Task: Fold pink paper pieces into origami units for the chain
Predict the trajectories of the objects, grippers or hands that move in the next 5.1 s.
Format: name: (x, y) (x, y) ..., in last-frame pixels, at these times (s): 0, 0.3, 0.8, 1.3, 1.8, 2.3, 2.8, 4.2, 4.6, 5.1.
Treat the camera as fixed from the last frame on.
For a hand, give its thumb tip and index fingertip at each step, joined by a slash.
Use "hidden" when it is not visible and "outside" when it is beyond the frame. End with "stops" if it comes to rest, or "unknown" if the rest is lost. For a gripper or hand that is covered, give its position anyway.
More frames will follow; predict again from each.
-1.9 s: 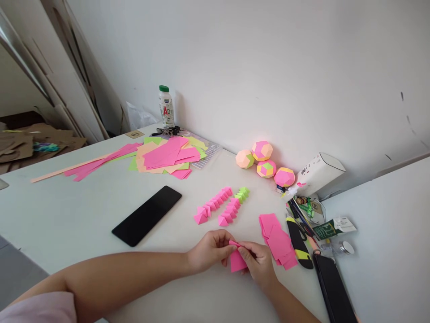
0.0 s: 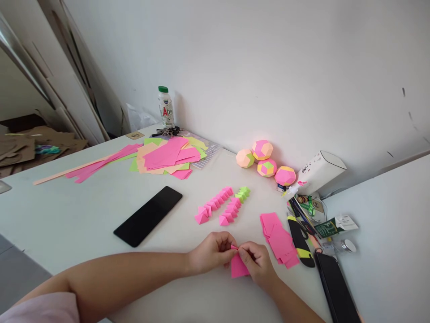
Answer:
small pink paper square: (238, 264) (238, 264) (240, 261) (237, 261) (234, 261) (235, 256) (241, 256) (234, 245) (218, 279) (216, 280)
left hand: (240, 251)/(235, 252) (240, 252)/(234, 253) (235, 237)/(228, 243) (239, 248)/(231, 248) (236, 252)/(233, 254) (236, 243)/(230, 245) (237, 238)/(228, 243) (236, 236)/(231, 235) (238, 241)/(232, 238) (235, 234)/(230, 235)
right hand: (240, 248)/(239, 261) (240, 249)/(239, 262) (241, 247)/(243, 261) (240, 248)/(241, 260) (239, 252)/(239, 258) (246, 246)/(246, 250) (247, 245)/(250, 254) (239, 252)/(241, 252) (240, 250)/(239, 253) (217, 289)/(218, 257)

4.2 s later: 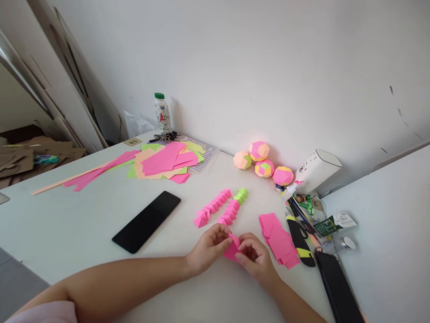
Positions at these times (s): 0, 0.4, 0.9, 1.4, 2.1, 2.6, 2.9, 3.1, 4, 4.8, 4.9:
small pink paper square: (232, 248) (217, 282) (216, 283) (234, 260) (236, 254) (233, 256) stops
left hand: (234, 238)/(229, 237) (236, 243)/(230, 240) (233, 236)/(228, 237) (238, 259)/(236, 254) (235, 246)/(227, 249) (233, 252)/(240, 248) (233, 253)/(241, 242) (234, 254)/(241, 240) (237, 251)/(243, 252) (237, 250)/(242, 257) (237, 250)/(243, 256)
right hand: (238, 254)/(240, 254) (239, 252)/(238, 255) (217, 293)/(217, 260) (233, 261)/(237, 266) (238, 251)/(243, 257) (235, 253)/(241, 259) (237, 252)/(240, 263) (237, 252)/(240, 265) (238, 251)/(239, 262) (240, 249)/(240, 255) (239, 249)/(242, 253)

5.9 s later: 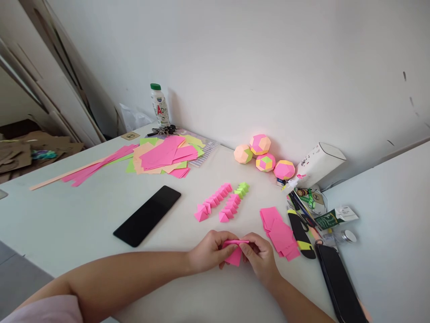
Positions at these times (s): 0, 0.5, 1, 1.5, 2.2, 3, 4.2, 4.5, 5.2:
right hand: (241, 244)/(240, 248) (243, 242)/(241, 247) (244, 241)/(244, 247) (244, 240)/(244, 245) (244, 240)/(244, 246) (243, 242)/(244, 244) (243, 240)/(244, 247) (247, 236)/(247, 244) (247, 237)/(247, 244)

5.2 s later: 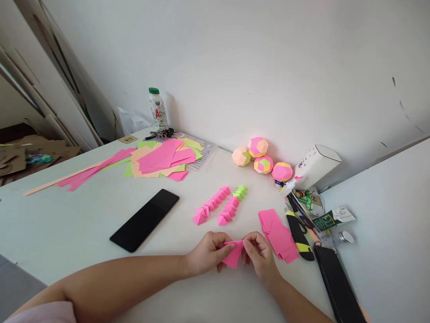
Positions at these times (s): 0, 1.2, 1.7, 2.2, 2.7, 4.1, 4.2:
left hand: (237, 243)/(232, 255) (236, 242)/(235, 240) (236, 241)/(233, 242) (236, 242)/(234, 245) (235, 239)/(230, 247) stops
right hand: (245, 240)/(245, 247) (238, 244)/(234, 245) (239, 244)/(234, 248) (238, 246)/(232, 246) (238, 245)/(234, 250) (236, 247)/(236, 255) (236, 247)/(236, 255)

